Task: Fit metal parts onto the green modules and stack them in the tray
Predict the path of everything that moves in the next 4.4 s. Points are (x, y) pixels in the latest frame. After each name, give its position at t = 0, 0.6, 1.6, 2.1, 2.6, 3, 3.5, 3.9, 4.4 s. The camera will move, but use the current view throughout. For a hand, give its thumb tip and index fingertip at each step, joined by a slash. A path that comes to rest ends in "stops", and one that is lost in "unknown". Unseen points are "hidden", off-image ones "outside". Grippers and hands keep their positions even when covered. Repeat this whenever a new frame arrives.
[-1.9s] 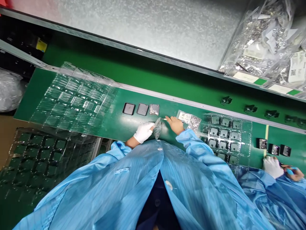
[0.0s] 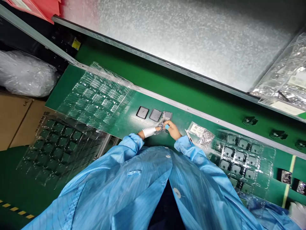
small clear parts bag: (163, 123) (165, 122) (168, 121) (169, 122) (169, 120) (170, 119) (170, 117) stops
left hand: (165, 126)/(166, 126) (166, 119)/(166, 118) (164, 122)/(164, 116) (165, 121)/(165, 116) (165, 121)/(167, 116) (165, 121)/(166, 115) (164, 120)/(166, 114) (163, 120)/(164, 114) (161, 120)/(161, 111)
right hand: (164, 125)/(165, 126) (168, 119)/(167, 119) (168, 121)/(166, 122) (166, 122)/(165, 123) (166, 122)/(164, 123) (166, 122)/(164, 123) (166, 121)/(164, 123) stops

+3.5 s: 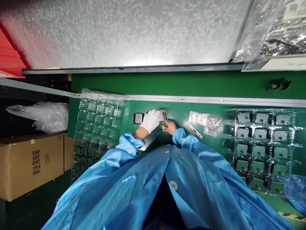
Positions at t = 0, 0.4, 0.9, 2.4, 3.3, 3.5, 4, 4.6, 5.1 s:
slim metal cutter tool: (195, 131) (195, 131) (195, 131) (195, 131) (190, 134) (180, 137) (180, 135) (199, 128) (199, 128)
small clear parts bag: (161, 117) (159, 117) (155, 117) (181, 152) stops
clear parts bag with white label: (197, 119) (197, 119) (197, 119) (198, 119) (182, 128) (180, 129) (170, 134) (173, 135) (168, 137)
left hand: (158, 120)/(158, 114) (157, 121)/(156, 114) (154, 122)/(152, 113) (163, 139)/(164, 137) unknown
right hand: (163, 120)/(162, 122) (162, 119)/(161, 123) (163, 118)/(162, 124) (200, 122)/(198, 120) (193, 139)/(190, 134) (187, 142)/(183, 136) (190, 137)/(184, 132) (177, 140)/(173, 134) (174, 140)/(169, 139)

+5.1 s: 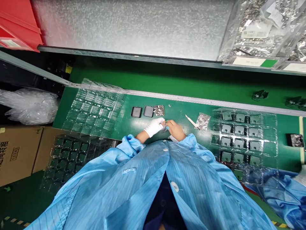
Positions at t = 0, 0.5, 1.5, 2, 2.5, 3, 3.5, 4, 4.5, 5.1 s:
slim metal cutter tool: (191, 121) (191, 121) (191, 121) (191, 121) (184, 119) (175, 117) (192, 114) (192, 116) stops
clear parts bag with white label: (164, 125) (161, 123) (165, 122) (170, 123) (163, 114) (169, 114) (170, 120) (171, 117) (165, 126) (168, 127)
left hand: (164, 123)/(163, 125) (161, 120)/(160, 123) (164, 119)/(163, 122) (165, 120)/(165, 123) (159, 111)/(159, 112) (165, 114)/(164, 115) (164, 117)/(165, 117) (167, 117)/(168, 117) (162, 119)/(162, 121) (168, 130)/(167, 130)
right hand: (170, 128)/(165, 127) (164, 123)/(161, 120) (167, 123)/(165, 118) (183, 120)/(181, 119) unknown

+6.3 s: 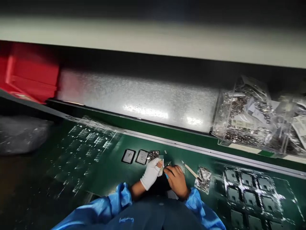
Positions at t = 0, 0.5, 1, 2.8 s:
clear parts bag with white label: (162, 165) (157, 173) (139, 179) (93, 178)
left hand: (163, 161)/(161, 168) (156, 171)/(157, 177) (134, 170)/(138, 178) (85, 192)/(103, 172)
right hand: (169, 174)/(162, 170) (169, 183)/(160, 178) (154, 188)/(143, 188) unknown

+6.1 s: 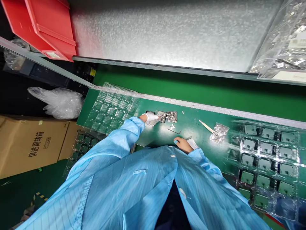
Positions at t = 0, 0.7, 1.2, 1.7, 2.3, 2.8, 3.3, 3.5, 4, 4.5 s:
slim metal cutter tool: (207, 127) (207, 127) (207, 127) (207, 127) (207, 127) (207, 127) (206, 128) (197, 122) (195, 120) (196, 120)
clear parts bag with white label: (159, 117) (155, 121) (153, 123) (163, 128) (174, 141) stops
clear bag of shiny metal parts: (219, 133) (219, 133) (219, 133) (219, 133) (221, 134) (198, 132) (173, 131) (171, 129) (178, 125) (178, 126)
left hand: (159, 119)/(158, 121) (155, 122)/(156, 125) (150, 122)/(156, 127) (163, 135)/(164, 123) (166, 146)/(173, 135) (190, 148)/(190, 143) (169, 126)/(172, 124) (167, 125)/(168, 123) (173, 124)/(172, 126) (172, 121)/(172, 125)
right hand: (176, 142)/(172, 141) (174, 131)/(170, 128) (165, 122)/(160, 117) (167, 132)/(162, 130) (218, 137)/(221, 137) (192, 146)/(188, 143) (203, 129)/(204, 129) (195, 129)/(194, 126) (189, 128)/(189, 131) (193, 128)/(191, 123)

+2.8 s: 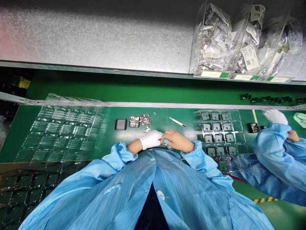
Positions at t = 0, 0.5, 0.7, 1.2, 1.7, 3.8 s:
slim metal cutter tool: (177, 121) (176, 122) (168, 118) (163, 116) (165, 116) outside
clear bag of shiny metal parts: (170, 127) (148, 131) (146, 130) (151, 124) (150, 125) (166, 126)
left hand: (165, 142)/(165, 138) (143, 127)/(145, 126) (140, 127)/(141, 125) (145, 124)/(145, 126) (144, 122)/(145, 126) (163, 120)/(162, 120)
right hand: (167, 139)/(163, 138) (174, 124)/(175, 123) (167, 124)/(166, 122) (159, 124)/(161, 126) (163, 123)/(161, 120) outside

